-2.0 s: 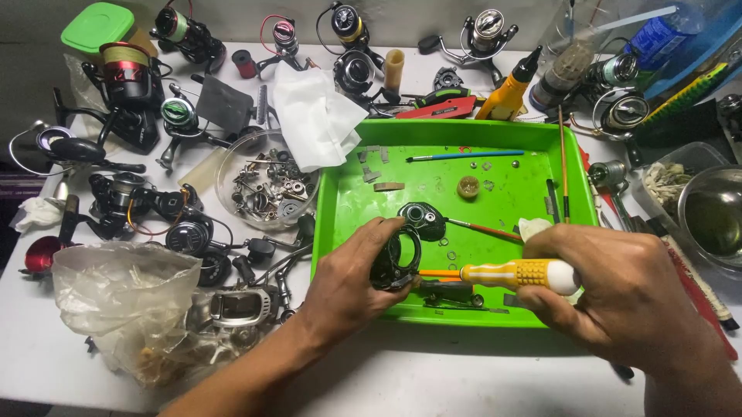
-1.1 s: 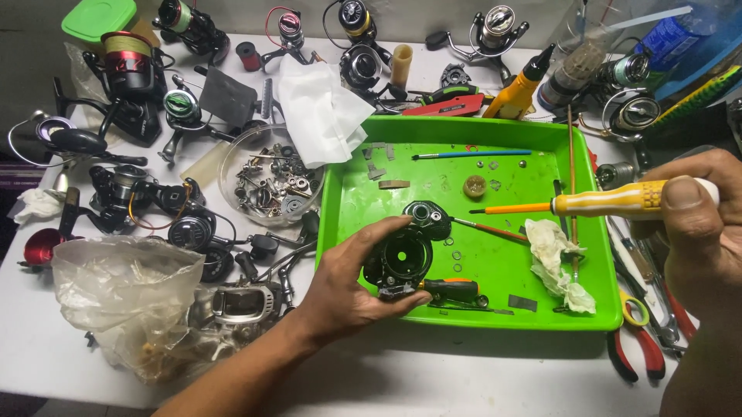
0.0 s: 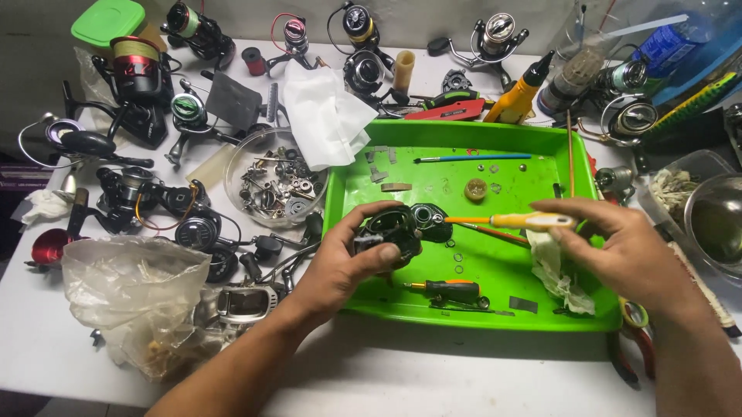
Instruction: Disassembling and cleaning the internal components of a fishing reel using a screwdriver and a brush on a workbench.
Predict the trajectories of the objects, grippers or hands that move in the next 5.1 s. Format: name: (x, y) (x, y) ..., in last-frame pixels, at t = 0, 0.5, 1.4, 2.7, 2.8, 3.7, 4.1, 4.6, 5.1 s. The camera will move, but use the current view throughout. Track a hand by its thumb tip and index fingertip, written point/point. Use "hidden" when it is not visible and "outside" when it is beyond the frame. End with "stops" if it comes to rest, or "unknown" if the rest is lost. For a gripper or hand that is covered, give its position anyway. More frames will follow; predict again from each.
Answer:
black fishing reel body with brass gear: (388, 237) (394, 246) (405, 260) (395, 242) (388, 236) (375, 220) (377, 223) stops
yellow and white screwdriver: (512, 220) (464, 255) hidden (441, 263) stops
left hand: (395, 252)/(398, 209) (379, 231)/(405, 215) (368, 228)/(426, 239) (409, 286)/(397, 204) (402, 278)/(391, 199) (396, 257)/(369, 187) stops
right hand: (552, 237)/(534, 205) (497, 277)/(475, 244) (438, 276)/(433, 224) (443, 260)/(426, 270) (460, 254)/(445, 250) (458, 298)/(457, 292) (452, 298)/(432, 285) (453, 297)/(453, 294) (448, 288)/(443, 277)

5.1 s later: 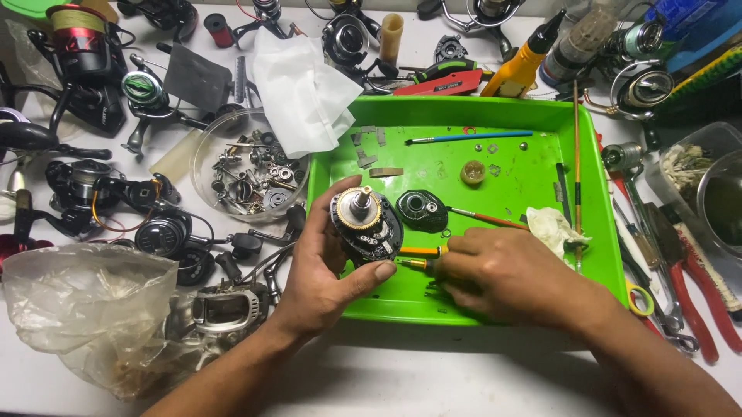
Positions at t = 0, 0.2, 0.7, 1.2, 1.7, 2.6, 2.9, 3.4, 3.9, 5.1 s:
black fishing reel body with brass gear: (366, 224) (373, 235) (386, 252) (387, 262) (383, 263) (405, 265) (404, 265) (387, 254) (392, 261) (394, 261)
small dark metal reel part: (436, 285) (440, 274) (438, 267) (441, 259) (435, 256) (441, 259) (439, 260) (438, 264) hidden hidden
left hand: (389, 265)/(359, 181) (392, 284)/(372, 191) (403, 303)/(386, 202) (401, 320)/(393, 209) (395, 322)/(388, 211) (417, 315)/(414, 227) (416, 315)/(414, 227) (414, 298)/(369, 204) (422, 296)/(376, 217) (423, 298)/(381, 219)
right hand: (443, 284)/(438, 272) (449, 278)/(441, 273) (449, 266)/(442, 265) (449, 262)/(443, 261) (444, 259)/(440, 259) (448, 267)/(451, 249) (445, 268)/(449, 253) (449, 267)/(437, 261) (441, 264)/(429, 266) (430, 276)/(428, 270)

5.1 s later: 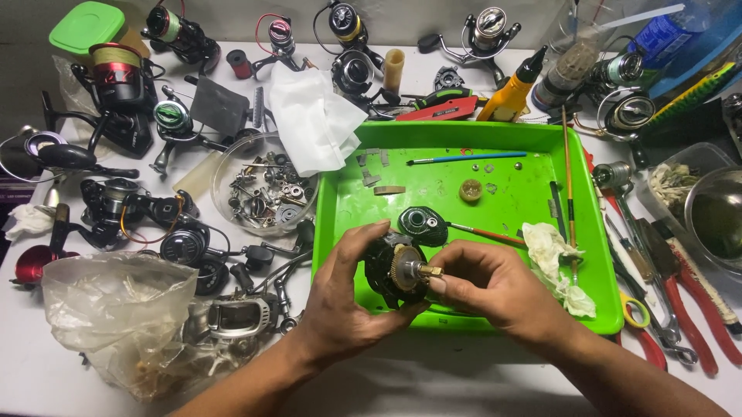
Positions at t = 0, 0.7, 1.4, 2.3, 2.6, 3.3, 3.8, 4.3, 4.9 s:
left hand: (422, 303)/(383, 229) (417, 297)/(375, 226) (419, 291)/(376, 230) (419, 301)/(379, 225) (416, 317)/(390, 224) (419, 319)/(398, 226) (416, 309)/(391, 222) (406, 305)/(400, 227) (398, 300)/(396, 221)
right hand: (430, 284)/(428, 279) (434, 282)/(431, 279) (432, 280)/(429, 277) (430, 279)/(432, 280) (438, 278)/(438, 278) (428, 296)/(437, 270) (421, 288)/(434, 270) (424, 281)/(425, 257) (411, 309)/(437, 254)

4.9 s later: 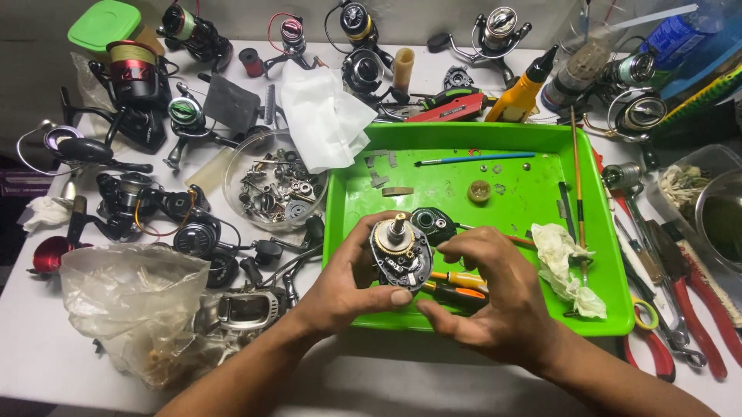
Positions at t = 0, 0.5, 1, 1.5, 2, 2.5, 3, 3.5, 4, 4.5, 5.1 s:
black fishing reel body with brass gear: (401, 251) (400, 246) (401, 246) (402, 250) (398, 250) (399, 248) (391, 242) (374, 230) (354, 213) (350, 213) (363, 222)
left hand: (407, 296)/(405, 218) (389, 266)/(393, 208) (369, 242)/(385, 213) (381, 248)/(383, 217) (383, 250)/(385, 218) (382, 256)/(381, 214) (366, 239)/(376, 197) (346, 225)/(356, 188) (319, 209)/(331, 174) (316, 211)/(323, 173) (334, 216)/(342, 184)
right hand: (419, 305)/(447, 251) (427, 282)/(431, 260) (430, 277)/(431, 252) (432, 275)/(438, 238) (437, 277)/(416, 256) (461, 260)/(464, 231) (551, 274)/(566, 240) (556, 264)/(578, 271) (547, 253)/(567, 248) (500, 266)/(501, 242) (501, 285)/(497, 253)

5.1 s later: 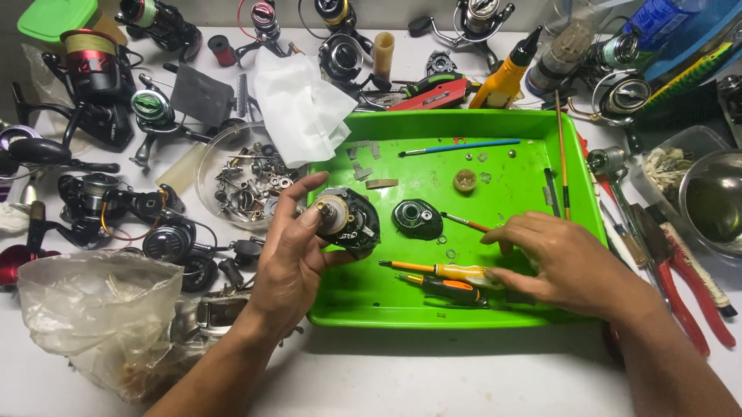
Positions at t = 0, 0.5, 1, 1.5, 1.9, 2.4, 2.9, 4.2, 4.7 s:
black fishing reel body with brass gear: (345, 219) (347, 219) (362, 234) (374, 243) (379, 247) (372, 240) (367, 236) (372, 241) (362, 231)
yellow and white screwdriver: (443, 271) (408, 265) stops
tiny metal spring: (441, 315) (441, 315) (441, 315) (441, 315) (440, 315) (464, 270) (454, 250) (387, 237) hidden
left hand: (313, 215)/(323, 179) (313, 215)/(323, 178) (335, 230)/(346, 188) (353, 242)/(358, 192) (358, 246)/(363, 197) (349, 241)/(354, 191) (348, 233)/(347, 186) (360, 241)/(353, 193) (340, 223)/(346, 188)
right hand: (490, 276)/(485, 244) (465, 282)/(455, 249) (477, 315)/(463, 306) (448, 313)/(447, 311) (449, 314)/(455, 321) (470, 279)/(470, 280) (460, 259)/(460, 261) (400, 241)/(403, 245) (436, 217)/(430, 209)

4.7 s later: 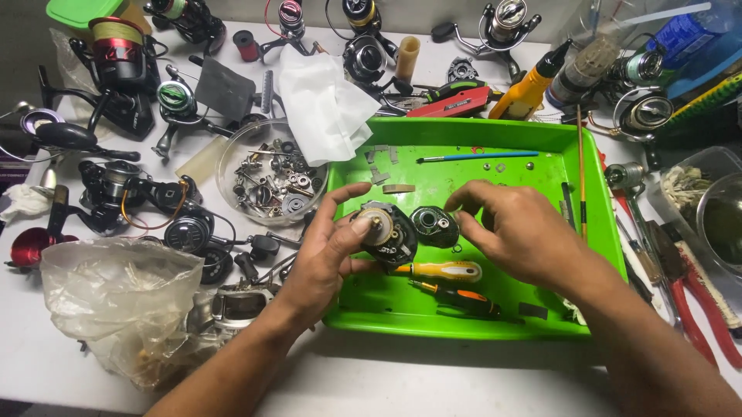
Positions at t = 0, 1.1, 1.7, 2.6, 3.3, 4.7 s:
black fishing reel body with brass gear: (384, 233) (385, 235) (392, 238) stops
black reel side cover: (435, 226) (440, 206) (447, 217) (456, 221) (437, 230) (430, 226)
left hand: (364, 224)/(368, 189) (362, 221)/(373, 186) (371, 227)/(386, 193) (381, 231)/(391, 202) (390, 240)/(396, 205) (391, 236)/(396, 205)
right hand: (456, 223)/(450, 215) (436, 217)/(430, 188) (460, 225)/(432, 186) (472, 242)/(453, 190) (436, 249)/(421, 217) (419, 252)/(412, 252)

